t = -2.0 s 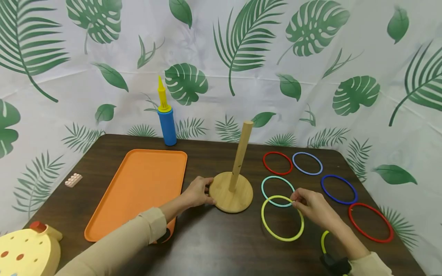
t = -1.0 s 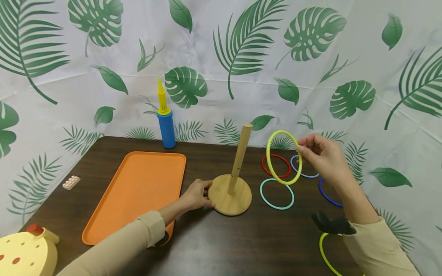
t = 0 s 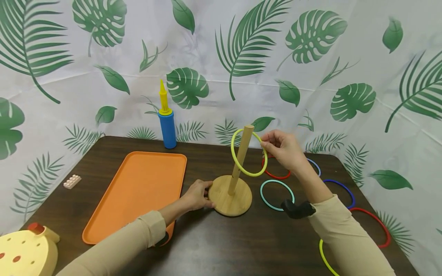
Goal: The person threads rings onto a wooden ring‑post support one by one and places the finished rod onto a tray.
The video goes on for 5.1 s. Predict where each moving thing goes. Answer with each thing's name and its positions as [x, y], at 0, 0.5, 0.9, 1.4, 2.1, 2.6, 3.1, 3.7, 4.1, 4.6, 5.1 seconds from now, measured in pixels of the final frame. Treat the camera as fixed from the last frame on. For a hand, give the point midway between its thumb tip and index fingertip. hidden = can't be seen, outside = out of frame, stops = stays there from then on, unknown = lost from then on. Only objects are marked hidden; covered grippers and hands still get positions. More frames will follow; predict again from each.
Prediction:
pale yellow-green ring: [249, 153] [241, 177] [240, 183] [237, 189] [233, 195] [231, 195] stops
right hand: [262, 143] [255, 167] [253, 174] [251, 179] [247, 184] [245, 184] [243, 183] [242, 183] [242, 183] [243, 184] [254, 185]

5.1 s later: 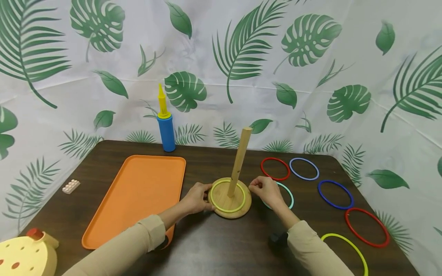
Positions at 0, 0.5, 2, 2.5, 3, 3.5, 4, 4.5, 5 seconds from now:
bright yellow ring: [344, 258] [344, 258] [337, 257] [323, 249] [319, 239] [304, 205] [288, 172] [266, 159] [245, 149]
right hand: [253, 187] [283, 192] [332, 233] [329, 232] [325, 223] [316, 191] [300, 159] [281, 144] [260, 135]

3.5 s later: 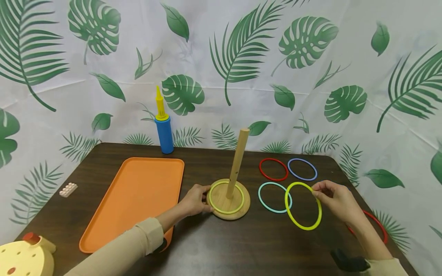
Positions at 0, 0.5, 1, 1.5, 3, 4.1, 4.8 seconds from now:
bright yellow ring: [303, 206] [287, 175] [266, 162] [244, 152] [226, 200] stops
right hand: [314, 192] [299, 161] [280, 146] [259, 138] [239, 185] stops

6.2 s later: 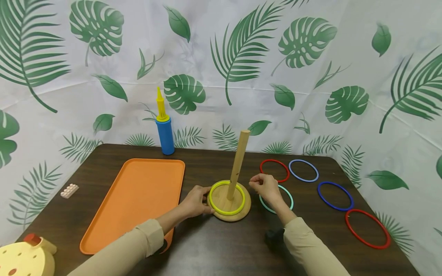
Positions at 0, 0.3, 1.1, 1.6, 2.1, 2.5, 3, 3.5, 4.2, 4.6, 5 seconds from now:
mint green ring: [276, 199] [276, 199] [276, 199] [276, 199] [276, 199] [275, 200] [276, 198] [276, 181] [273, 156] [259, 147] [246, 149]
right hand: [253, 183] [261, 182] [285, 184] [290, 190] [290, 193] [291, 194] [291, 191] [291, 174] [286, 147] [273, 138] [261, 140]

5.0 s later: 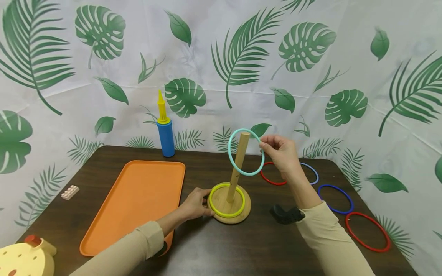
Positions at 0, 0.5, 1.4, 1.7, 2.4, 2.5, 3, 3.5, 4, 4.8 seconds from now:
mint green ring: [246, 152] [239, 171] [230, 196] [229, 197] stops
right hand: [261, 142] [253, 161] [244, 185] [242, 186] [242, 187] [242, 187] [242, 188] [242, 188] [242, 188] [258, 186]

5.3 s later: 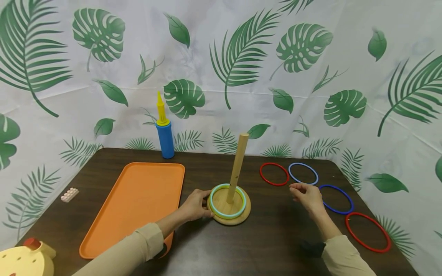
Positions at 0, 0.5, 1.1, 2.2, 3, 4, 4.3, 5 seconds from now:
red ring: [368, 232] [368, 232] [368, 232] [367, 231] hidden [316, 184] [302, 168] [259, 152]
right hand: [293, 188] [343, 204] [388, 228] [389, 236] unknown

